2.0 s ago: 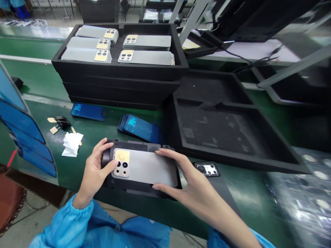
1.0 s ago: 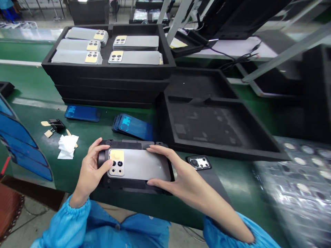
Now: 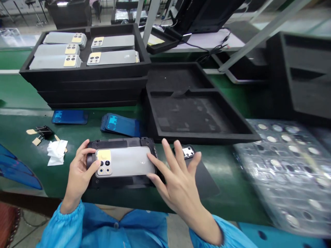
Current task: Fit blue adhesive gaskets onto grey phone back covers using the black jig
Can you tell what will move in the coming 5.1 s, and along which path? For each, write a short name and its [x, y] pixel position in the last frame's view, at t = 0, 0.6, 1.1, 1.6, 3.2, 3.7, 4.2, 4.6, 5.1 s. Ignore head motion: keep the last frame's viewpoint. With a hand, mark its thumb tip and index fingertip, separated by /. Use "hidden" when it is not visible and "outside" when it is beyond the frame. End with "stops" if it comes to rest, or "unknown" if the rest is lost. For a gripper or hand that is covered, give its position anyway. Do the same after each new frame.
grey phone back cover with blue lining: [126, 162] [124, 164] [124, 164] [124, 164] [102, 243] [62, 223] [67, 212] [67, 205] [70, 202]
left hand: [100, 160]/[94, 154] [100, 162]/[96, 155] [100, 162]/[97, 155] [99, 162]/[97, 153] [78, 219]/[126, 211] [27, 197]/[64, 182] [42, 181]/[67, 172] [41, 175]/[71, 169] [45, 173]/[74, 167]
right hand: [146, 171]/[145, 154] [141, 192]/[140, 170] [104, 171]/[111, 156] [135, 160]/[134, 151] [92, 220]/[102, 195] [104, 212]/[103, 211] [92, 224]/[100, 244] [91, 226]/[96, 243] [93, 220]/[93, 243]

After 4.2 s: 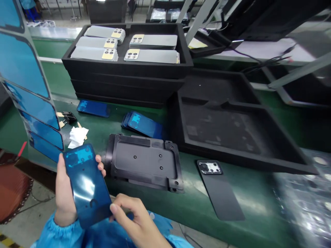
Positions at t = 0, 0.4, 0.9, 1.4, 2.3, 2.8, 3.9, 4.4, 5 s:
grey phone back cover with blue lining: [88, 186] [88, 180] [90, 178] [83, 176] [88, 192] [149, 110] [146, 124] stops
clear sheet of blue gaskets: [31, 103] [31, 103] [31, 103] [31, 103] [31, 103] [31, 103] [49, 97] [42, 96] [41, 116]
blue adhesive gasket: [46, 149] [46, 149] [46, 149] [46, 149] [46, 149] [46, 149] [62, 170] [67, 175] [155, 155]
left hand: [67, 154]/[91, 151] [67, 148]/[95, 149] [70, 148]/[97, 148] [59, 152]/[84, 143] unknown
right hand: [108, 202]/[112, 223] [106, 204]/[107, 221] [109, 199]/[105, 220] [104, 206]/[96, 219] [104, 219]/[123, 173] [147, 131]/[159, 107] [62, 221]/[54, 188] [86, 178]/[70, 176] [156, 160]/[206, 149]

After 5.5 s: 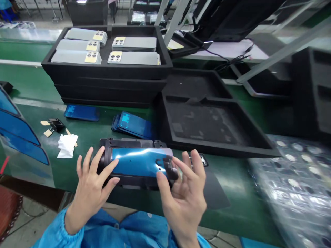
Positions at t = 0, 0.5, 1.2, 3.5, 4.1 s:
grey phone back cover: [213, 186] [213, 186] [207, 179] [166, 197] [143, 163]
blue adhesive gasket: [142, 163] [142, 164] [137, 163] [127, 164] hidden
left hand: [114, 176]/[117, 161] [126, 179]/[127, 162] [127, 178]/[128, 162] [101, 173]/[103, 165] [107, 154]/[102, 144]
right hand: [160, 174]/[170, 159] [165, 176]/[167, 167] [192, 179]/[205, 168] [172, 219]/[173, 177] [151, 173]/[149, 149]

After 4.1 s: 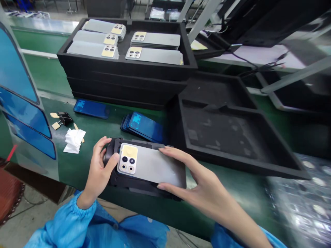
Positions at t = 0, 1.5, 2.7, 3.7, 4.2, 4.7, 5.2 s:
grey phone back cover: [152, 166] [148, 167] [144, 164] [159, 172] stops
flat wooden stick: [78, 130] [78, 130] [78, 130] [78, 130] [81, 132] [100, 162] [123, 180]
small white wipe: [74, 138] [74, 138] [74, 138] [69, 136] [71, 133] [92, 170] [113, 195]
left hand: [116, 153]/[110, 141] [120, 159]/[114, 148] [119, 159]/[119, 151] [82, 139]/[81, 135] [75, 140]/[75, 135] [87, 176]/[83, 187] [101, 192]/[101, 202]
right hand: [160, 178]/[161, 152] [155, 179]/[154, 153] [154, 207]/[155, 177] [164, 173]/[159, 161] [176, 184]/[168, 179] [113, 203]/[114, 181] [123, 179]/[131, 161]

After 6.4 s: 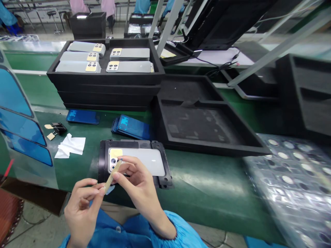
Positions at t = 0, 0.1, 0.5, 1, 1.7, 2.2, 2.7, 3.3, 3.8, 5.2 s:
flat wooden stick: [113, 176] [113, 176] [113, 175] [113, 175] [141, 159] [138, 165] [124, 172] [125, 177] [124, 176] [96, 161]
small white wipe: [109, 189] [109, 189] [109, 189] [109, 189] [82, 174] [83, 141] [84, 144] stops
left hand: [100, 189]/[99, 197] [100, 188]/[99, 195] [101, 187]/[100, 195] [100, 187]/[99, 196] [70, 175]/[68, 176] [94, 147]/[94, 141] [116, 181]/[121, 182] [118, 187]/[119, 192] [116, 185]/[116, 190] [90, 168]/[95, 168]
right hand: [114, 174]/[118, 160] [115, 173]/[119, 159] [114, 172]/[119, 158] [114, 172]/[122, 160] [146, 155]/[143, 152] [140, 161]/[140, 161] [128, 169]/[127, 163] [139, 162]/[132, 169] stops

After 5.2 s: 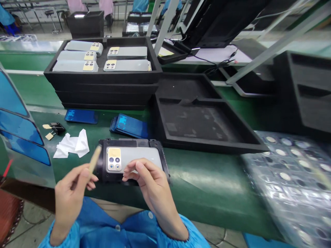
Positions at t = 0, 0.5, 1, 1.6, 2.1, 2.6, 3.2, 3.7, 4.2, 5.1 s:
grey phone back cover: [134, 156] [134, 156] [134, 156] [133, 155] [131, 156] [129, 156] [131, 165] [114, 218] [98, 242] [74, 207]
blue adhesive gasket: hidden hidden hidden hidden hidden hidden hidden [123, 203] [109, 224] [83, 200]
flat wooden stick: [94, 161] [74, 143] stops
left hand: [88, 167]/[93, 168] [70, 148]/[70, 146] [112, 177]/[115, 173] [141, 182]/[139, 169] [140, 184]/[137, 170] [118, 186]/[119, 175] [117, 199]/[123, 190] [118, 236]/[111, 186] [88, 214]/[123, 199] [66, 180]/[94, 183]
right hand: [136, 162]/[127, 169] [146, 170]/[136, 179] [158, 173]/[156, 166] [151, 163]/[153, 157] [137, 193]/[140, 174] [122, 163]/[120, 152] [141, 157]/[142, 155] unknown

